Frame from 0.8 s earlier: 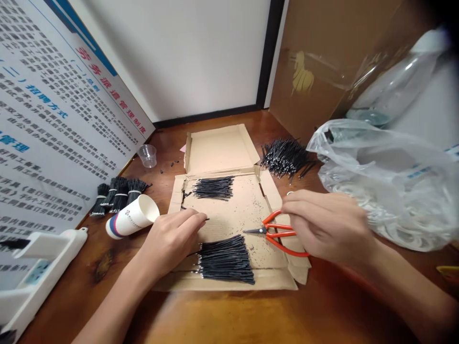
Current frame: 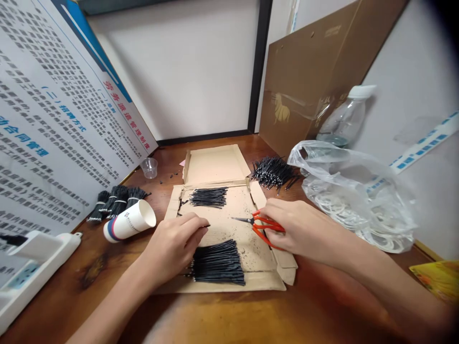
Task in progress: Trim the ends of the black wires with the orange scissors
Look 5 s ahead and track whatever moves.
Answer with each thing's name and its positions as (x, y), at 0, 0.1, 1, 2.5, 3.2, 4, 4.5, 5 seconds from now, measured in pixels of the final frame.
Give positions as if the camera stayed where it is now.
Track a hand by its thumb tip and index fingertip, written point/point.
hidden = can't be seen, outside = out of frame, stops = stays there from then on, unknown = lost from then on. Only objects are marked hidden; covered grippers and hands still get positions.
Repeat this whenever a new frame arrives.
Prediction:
orange-handled scissors: (263, 224) (259, 216) (251, 240) (254, 258) (253, 256) stops
short black wire: (206, 226) (204, 225) (208, 227) (215, 231) stops
left hand: (205, 228)/(210, 229) (205, 226)/(209, 228) (210, 227)/(214, 231) (219, 235)/(223, 235) stops
right hand: (270, 225)/(270, 228) (266, 221)/(262, 220) (239, 243)/(248, 245) (250, 256)/(251, 253) (252, 253)/(253, 259) (251, 253)/(253, 254) (253, 251)/(253, 252) (252, 249)/(251, 251)

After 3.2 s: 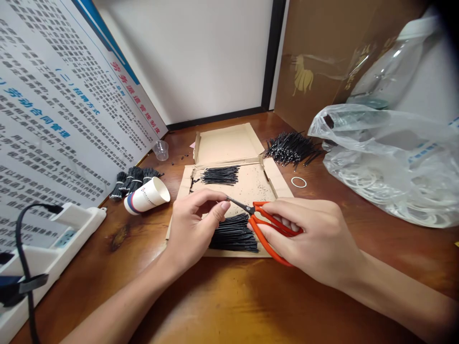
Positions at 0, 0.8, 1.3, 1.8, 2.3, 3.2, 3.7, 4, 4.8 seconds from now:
orange-handled scissors: (264, 221) (266, 219) (269, 217) (267, 218) (278, 199) (281, 197) (293, 197) (287, 200) (294, 228)
left hand: (229, 203)/(230, 205) (228, 202)/(230, 204) (229, 201)/(231, 203) (229, 203)/(232, 203) (222, 191)/(226, 194) (234, 223)/(235, 223) (228, 223)/(236, 226) (227, 219)/(234, 227) (251, 232)/(253, 233)
right hand: (263, 219)/(263, 225) (262, 219)/(263, 220) (263, 217)/(263, 218) (263, 215)/(261, 217) (272, 196)/(278, 203) (273, 201)/(279, 205) (290, 199)/(294, 200) (287, 206)/(287, 202) (283, 225)/(298, 240)

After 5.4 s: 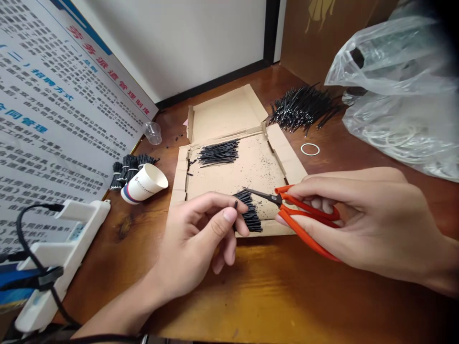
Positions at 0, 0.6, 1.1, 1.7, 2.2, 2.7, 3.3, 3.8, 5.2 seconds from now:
orange-handled scissors: (294, 210) (293, 214) (293, 208) (298, 170) (298, 171) (270, 171) (282, 199) (282, 204) (284, 204)
short black wire: (235, 214) (234, 219) (234, 211) (223, 152) hidden hidden hidden hidden hidden
left hand: (240, 211)/(246, 211) (236, 210)/(247, 211) (236, 206)/(244, 210) (219, 153)/(222, 158) (230, 195)/(233, 199) (223, 190)/(225, 195) (231, 189)/(229, 192) (236, 191)/(235, 191) (234, 193)/(237, 196)
right hand: (287, 208)/(305, 222) (287, 215)/(285, 217) (288, 207)/(283, 206) (293, 169)/(310, 178) (295, 170)/(304, 177) (262, 171)/(278, 178) (281, 197)/(284, 204) (279, 203)/(278, 208) (285, 201)/(278, 204)

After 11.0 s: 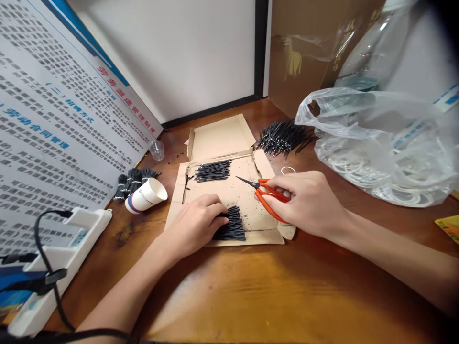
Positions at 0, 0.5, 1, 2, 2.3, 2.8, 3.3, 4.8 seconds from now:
orange-handled scissors: (265, 193) (264, 196) (265, 212) (265, 213) (264, 214) stops
left hand: (228, 218)/(229, 216) (220, 213)/(225, 220) (222, 207)/(227, 208) (219, 209)/(229, 214) (220, 210)/(229, 216) stops
right hand: (264, 190)/(270, 198) (262, 194)/(270, 203) (263, 212)/(262, 213) (262, 211)/(259, 211) (264, 214)/(259, 213) (263, 213)/(257, 213) (263, 213)/(261, 219) (264, 214)/(258, 216)

